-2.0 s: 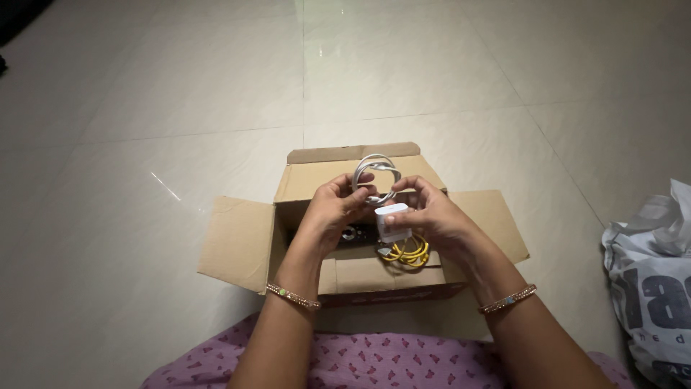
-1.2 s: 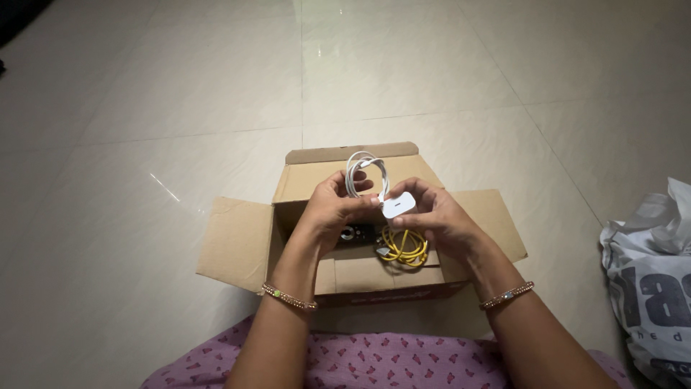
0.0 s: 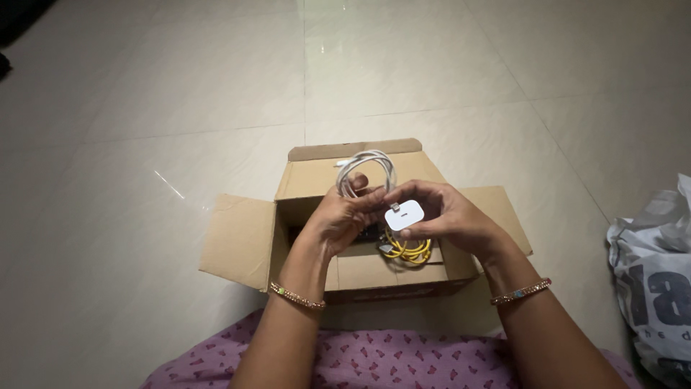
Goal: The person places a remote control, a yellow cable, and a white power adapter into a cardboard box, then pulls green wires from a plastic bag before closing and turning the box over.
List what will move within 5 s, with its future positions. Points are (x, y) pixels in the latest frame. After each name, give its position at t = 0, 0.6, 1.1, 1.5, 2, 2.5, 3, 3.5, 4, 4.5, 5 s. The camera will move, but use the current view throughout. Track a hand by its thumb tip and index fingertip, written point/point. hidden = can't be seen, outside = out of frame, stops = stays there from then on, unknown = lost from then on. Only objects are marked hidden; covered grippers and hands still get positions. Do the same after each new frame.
white power adapter: (405, 216) (402, 210) (394, 212) (406, 217) (403, 212) (395, 206) (382, 202) (359, 247) (358, 257) stops
coiled white charging cable: (366, 174) (376, 178) (382, 190) (372, 178) (358, 184) (384, 219) (389, 222) (361, 267) (358, 274) stops
left hand: (380, 188)/(361, 185) (389, 184)/(375, 172) (388, 199)/(376, 178) (383, 195)/(375, 179) (362, 184)/(360, 188) (380, 185)/(393, 195) (368, 176)/(391, 193) (360, 246)/(351, 254) (359, 257)/(344, 254) (358, 255)/(341, 243) (352, 245)/(342, 239)
right hand: (400, 235)/(388, 203) (396, 217)/(398, 189) (389, 225)/(401, 190) (398, 202)/(411, 182) (397, 197)/(397, 194) (393, 200)/(393, 206) (395, 187)/(400, 173) (361, 244)/(370, 235) (370, 261)/(364, 245) (370, 259)/(367, 243) (367, 263)/(364, 256)

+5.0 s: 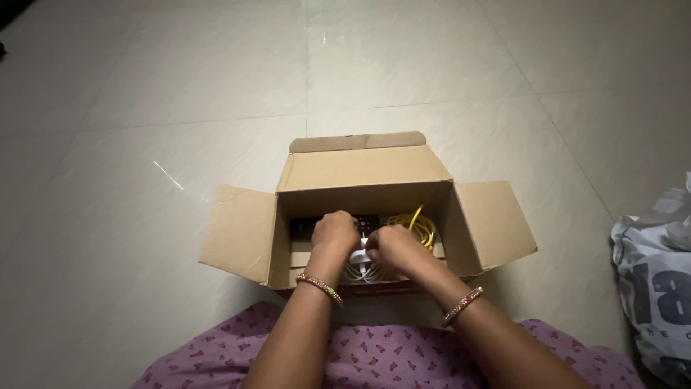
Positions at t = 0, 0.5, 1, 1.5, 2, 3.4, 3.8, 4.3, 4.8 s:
coiled white charging cable: (363, 270) (362, 268) (370, 265) stops
white printed plastic bag: (658, 281) (658, 281) (658, 281) (658, 281) (658, 281) (658, 281) outside outside (659, 212)
left hand: (356, 237)/(346, 230) (358, 241)/(347, 232) (375, 231)/(370, 224) (366, 243)/(370, 232) (353, 248)/(336, 237) (483, 240)/(468, 242) (635, 293)/(622, 295) (657, 284)/(612, 281) (579, 177)/(570, 181)
right hand: (371, 255)/(368, 248) (371, 256)/(367, 250) (411, 211)/(403, 206) (398, 248)/(390, 223) (409, 238)/(412, 233) (682, 163)/(686, 155) outside outside (667, 238)/(688, 220)

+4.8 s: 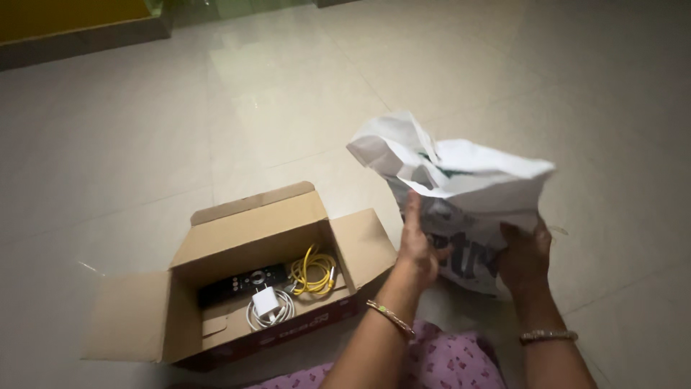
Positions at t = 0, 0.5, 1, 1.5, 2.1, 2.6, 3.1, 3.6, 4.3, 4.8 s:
white printed plastic bag: (466, 211) (471, 230) (477, 242) (490, 232) (522, 253) (510, 291) (505, 298) (490, 291) stops
tangled bundle of green wires: (443, 170) (450, 207) (450, 207) (463, 231) (486, 255) (494, 287) (478, 274) (421, 269) (426, 284) (432, 267)
left hand: (411, 194)/(424, 195) (428, 200)/(418, 180) (436, 236)/(420, 201) (435, 244)/(424, 207) (446, 209)/(464, 175) (441, 227)/(443, 219) (428, 250)/(428, 246) (314, 254)/(320, 237) (349, 277)/(344, 274) (307, 247)/(316, 249)
right hand: (501, 226)/(511, 207) (554, 267)/(546, 235) (465, 197)/(456, 195) (450, 234)/(460, 196) (475, 253)/(474, 230) (469, 264)/(479, 257) (365, 178)/(379, 178) (313, 250)/(308, 236) (450, 261)/(440, 245) (441, 263)/(438, 244)

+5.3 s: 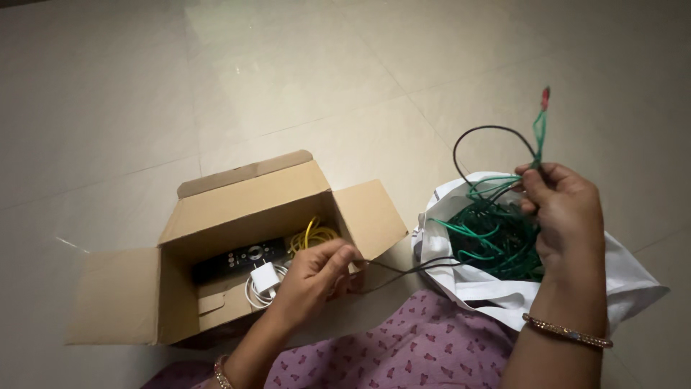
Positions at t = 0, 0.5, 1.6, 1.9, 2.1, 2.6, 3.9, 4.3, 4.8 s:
white printed plastic bag: (518, 259) (518, 259) (518, 259) (518, 259) (518, 259) (532, 228) (505, 233) (500, 230) (497, 232)
tangled bundle of green wires: (494, 236) (494, 241) (503, 245) (500, 244) (485, 235) (467, 204) (516, 225) (502, 219) (497, 246)
left hand: (350, 252)/(360, 268) (435, 247)/(461, 235) (477, 213)/(480, 190) (455, 206)/(466, 194) (444, 207)/(449, 200) (445, 185)/(446, 177) (413, 217)/(419, 205) (423, 223)/(429, 205) (437, 229)/(428, 202)
right hand: (523, 171)/(516, 172) (514, 178)/(506, 180) (464, 264)/(457, 189) (465, 250)/(466, 213) (469, 241)/(472, 212) (459, 183)/(463, 170) (558, 203)/(553, 188) (542, 197)/(540, 182) (481, 220)/(464, 219)

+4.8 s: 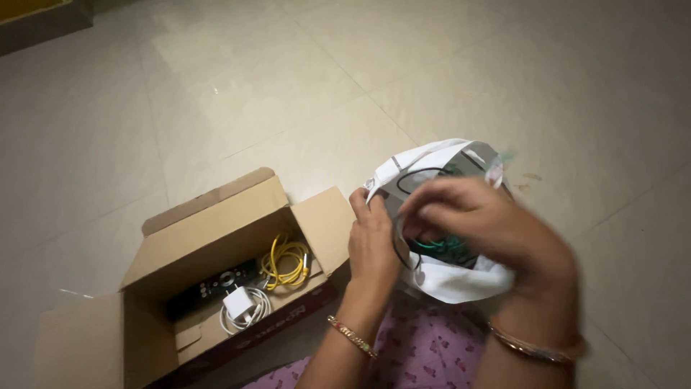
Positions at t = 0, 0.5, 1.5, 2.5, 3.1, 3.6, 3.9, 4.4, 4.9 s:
white printed plastic bag: (443, 221) (438, 227) (435, 223) (424, 237) (418, 249) (428, 252) (429, 247) (430, 235) (424, 241)
tangled bundle of green wires: (445, 236) (429, 217) (433, 206) (414, 228) (428, 249) (443, 262) (443, 259) (423, 232) (432, 240)
left hand: (395, 225)/(381, 200) (372, 235)/(372, 193) (386, 207)/(362, 173) (365, 223)/(357, 183) (394, 225)/(396, 225) (414, 241)/(397, 220) (388, 222)/(385, 214) (391, 222)/(391, 212) (391, 244)/(411, 248)
right hand: (425, 212)/(411, 213) (446, 214)/(429, 188) (389, 208)/(396, 207) (503, 117)/(475, 141) (437, 134)/(413, 152) (411, 230)/(427, 255) (403, 239)/(409, 252) (444, 206)/(424, 183) (425, 199)/(429, 191)

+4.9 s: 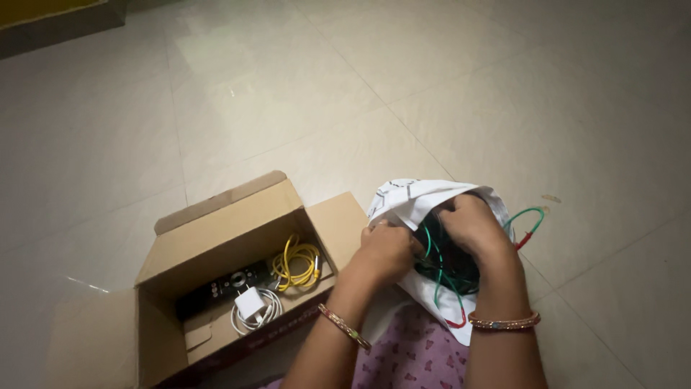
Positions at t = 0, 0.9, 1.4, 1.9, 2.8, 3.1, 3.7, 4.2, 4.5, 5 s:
tangled bundle of green wires: (445, 251) (436, 256) (438, 251) (445, 269) (433, 261) (436, 263) (437, 263) (433, 269) (437, 271) (444, 267)
left hand: (404, 252)/(423, 257) (410, 224)/(412, 215) (390, 210)/(411, 187) (405, 222)/(407, 179) (401, 215)/(403, 212) (402, 216)/(407, 202) (402, 206)/(408, 200) (414, 211)/(414, 208) (409, 209)/(407, 204) (409, 211)/(412, 203)
right hand: (440, 209)/(444, 203) (425, 222)/(432, 213) (425, 241)/(416, 228) (422, 265)/(425, 269) (409, 211)/(415, 194) (416, 242)/(411, 219) (417, 206)/(417, 194) (418, 216)/(417, 210) (440, 238)/(419, 228) (435, 227)/(426, 223)

